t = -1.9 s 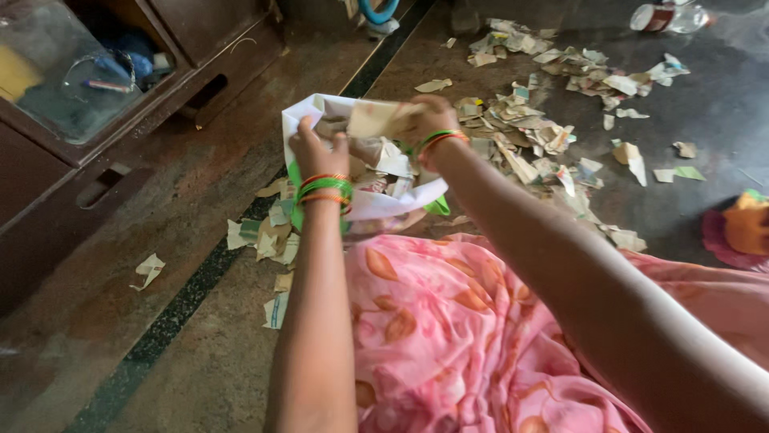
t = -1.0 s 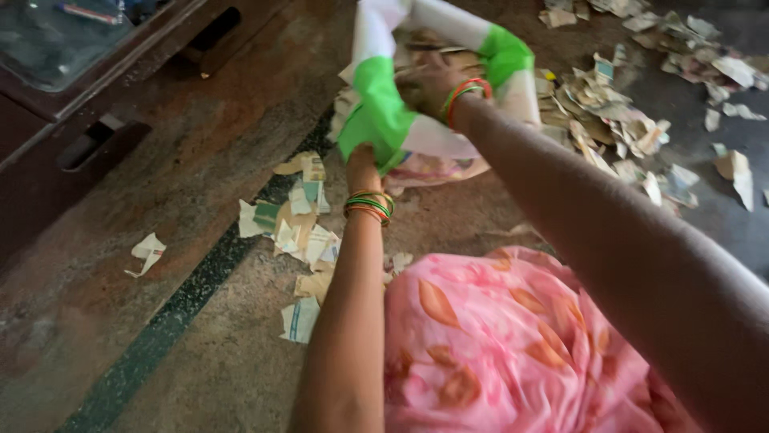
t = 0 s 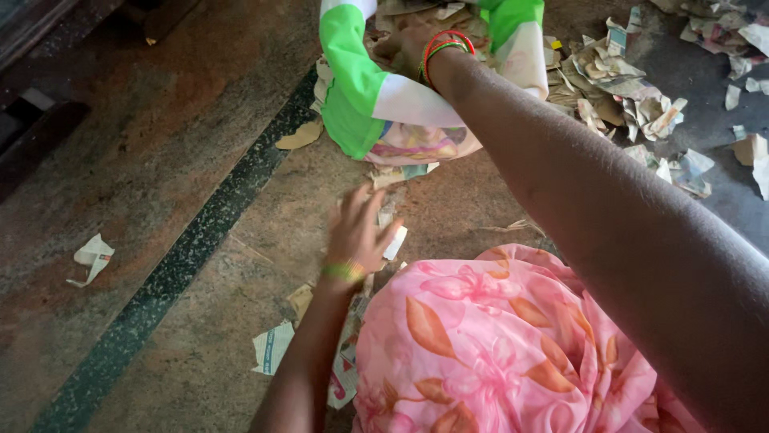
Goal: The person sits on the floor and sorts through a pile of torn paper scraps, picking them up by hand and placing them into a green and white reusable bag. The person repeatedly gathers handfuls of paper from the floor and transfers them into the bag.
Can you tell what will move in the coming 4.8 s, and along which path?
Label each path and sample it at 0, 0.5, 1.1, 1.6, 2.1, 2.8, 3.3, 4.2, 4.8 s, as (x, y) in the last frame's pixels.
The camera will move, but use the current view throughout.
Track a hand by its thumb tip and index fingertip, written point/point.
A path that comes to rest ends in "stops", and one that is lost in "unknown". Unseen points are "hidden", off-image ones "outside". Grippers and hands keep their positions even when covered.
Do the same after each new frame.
green and white reusable bag: (429, 66) (422, 69) (423, 69) (363, 74) (396, 87) stops
bunch of green, white and brown paper scraps: (382, 229) (351, 250) (484, 221) (497, 240) hidden hidden hidden hidden hidden
left hand: (397, 229)/(377, 194) (335, 365)/(287, 333) (465, 242)/(458, 160) (501, 238)/(512, 166) (491, 244)/(467, 187) (541, 301)/(521, 276) (551, 266)/(537, 265) (519, 228)/(486, 155) (568, 246)/(556, 180)
right hand: (384, 73)/(375, 57) (377, 66)/(372, 60) (383, 74)/(373, 51) (369, 58)/(362, 30) (765, 241)/(754, 208) (660, 246)/(713, 198) (629, 270)/(636, 237) (689, 263)/(731, 215) (642, 256)/(671, 189)

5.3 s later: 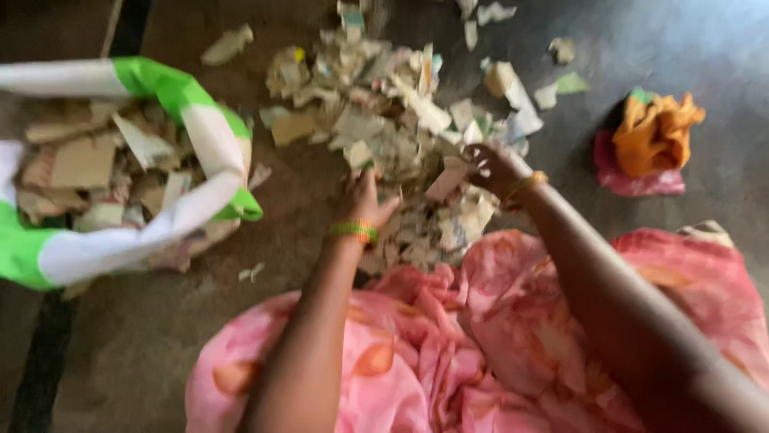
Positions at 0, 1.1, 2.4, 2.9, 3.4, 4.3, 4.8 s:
left hand: (396, 204)/(375, 175) (415, 228)/(394, 175) (395, 205)/(386, 194) (393, 213)/(386, 174) (384, 206)/(380, 190) (389, 207)/(376, 189) (387, 206)/(384, 190)
right hand: (466, 180)/(464, 151) (427, 196)/(421, 184) (459, 145)/(458, 137) (424, 197)/(433, 177) (444, 171)/(442, 170) (458, 231)/(439, 211) (459, 225)/(438, 198)

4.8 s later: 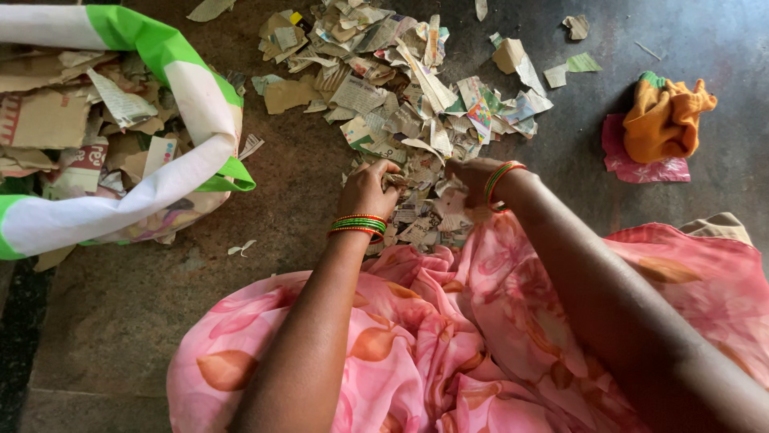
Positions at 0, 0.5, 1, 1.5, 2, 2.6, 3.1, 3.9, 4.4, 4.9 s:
handful of torn paper scraps: (452, 207) (458, 179) (465, 212) (492, 118) (468, 136) (463, 155) (125, 114) (86, 116) stops
left hand: (397, 187)/(394, 170) (396, 188)/(390, 174) (396, 187)/(391, 173) (399, 188)/(391, 172) (398, 179)/(386, 169) (389, 159)/(379, 141) (81, 168)/(2, 141) (26, 156)/outside (235, 137)/(204, 123) (391, 190)/(373, 162)
right hand: (469, 210)/(448, 180) (472, 185)/(472, 175) (474, 219)/(449, 206) (497, 113)/(492, 99) (484, 129)/(487, 122) (464, 156)/(469, 143) (138, 101)/(133, 56) (117, 175)/(88, 151) (438, 128)/(429, 121) (463, 188)/(464, 177)

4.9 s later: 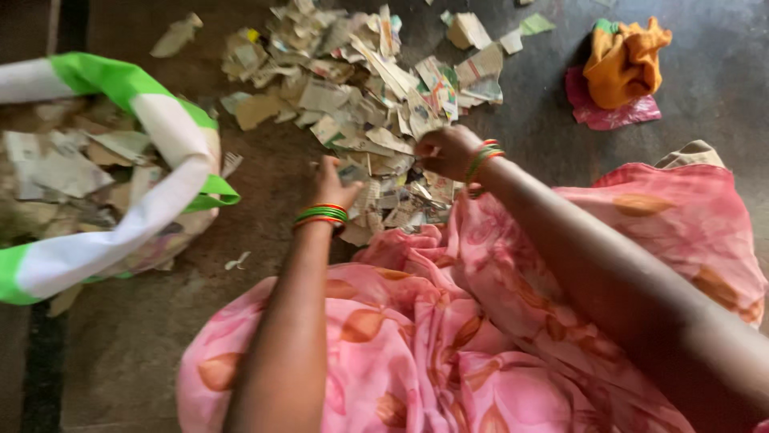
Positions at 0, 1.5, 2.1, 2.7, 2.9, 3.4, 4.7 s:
torn newspaper piece: hidden hidden hidden (386, 177) (385, 174) (403, 141) (400, 142)
left hand: (361, 184)/(338, 162) (358, 179)/(342, 159) (341, 175)/(336, 168) (383, 169)/(369, 157) (385, 167)/(369, 159) (358, 191)/(338, 171) (375, 187)/(363, 186)
right hand: (424, 166)/(423, 155) (414, 143)/(406, 138) (413, 148)/(405, 144) (402, 147)/(399, 149) (395, 149)/(391, 155) (414, 137)/(422, 137) (412, 136)/(419, 137)

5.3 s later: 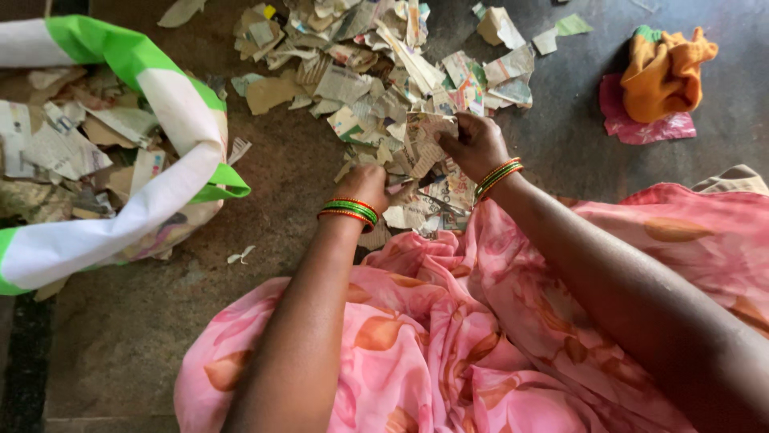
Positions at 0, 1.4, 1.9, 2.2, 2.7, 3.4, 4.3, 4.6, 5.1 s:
yellow and black wrapper: (404, 196) (404, 196) (404, 196) (404, 196) (404, 196) (416, 165) (377, 159) (367, 145) (195, 93)
torn newspaper piece: (427, 142) (440, 149) (446, 125) (453, 114) (449, 116) (456, 112) hidden hidden hidden
handful of newspaper scraps: hidden hidden hidden hidden hidden hidden (437, 188) (424, 176) (375, 198)
left hand: (400, 192)/(381, 184) (412, 152)/(416, 150) (410, 180)/(409, 184) (422, 207)/(419, 198) (434, 204)/(425, 176) (410, 167)/(388, 136) (370, 149)/(360, 139) (356, 140)/(345, 128) (176, 100)/(144, 84)
right hand: (439, 136)/(446, 136) (447, 137)/(448, 137) (461, 116)/(461, 117) (470, 107)/(470, 108) (465, 110)/(464, 110) (474, 106)/(474, 108) (454, 197)/(456, 169) (432, 184)/(427, 161) (387, 177)/(383, 164)

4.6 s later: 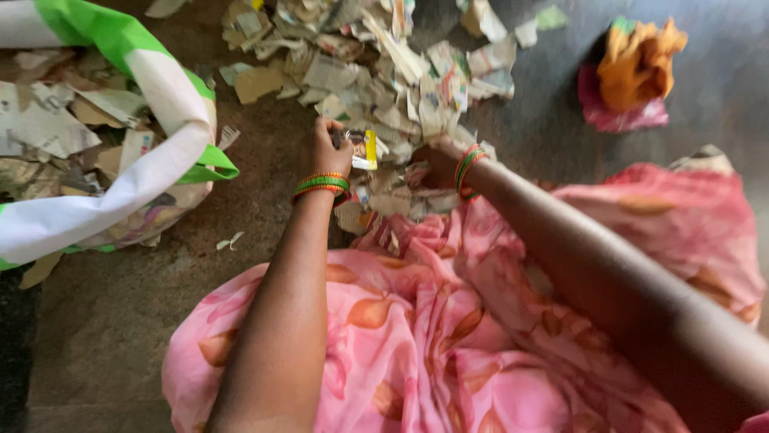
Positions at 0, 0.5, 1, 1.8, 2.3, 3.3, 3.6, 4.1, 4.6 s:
yellow and black wrapper: (358, 148) (196, 93) (47, 195) stops
handful of newspaper scraps: (415, 178) (370, 196) (72, 117) stops
left hand: (348, 143)/(337, 132) (176, 99)/(145, 83) outside (379, 214)/(368, 188) (369, 225)/(362, 202) (391, 218)/(383, 189) (377, 208)/(380, 187) (386, 188)/(377, 180) (383, 188)/(379, 178)
right hand: (421, 186)/(416, 165) (380, 178)/(376, 165) (184, 130)/(182, 92) (437, 170)/(434, 160) (426, 183)/(422, 176) (437, 172)/(428, 171) (439, 208)/(415, 175) (431, 178)/(437, 171) (453, 128)/(451, 113)

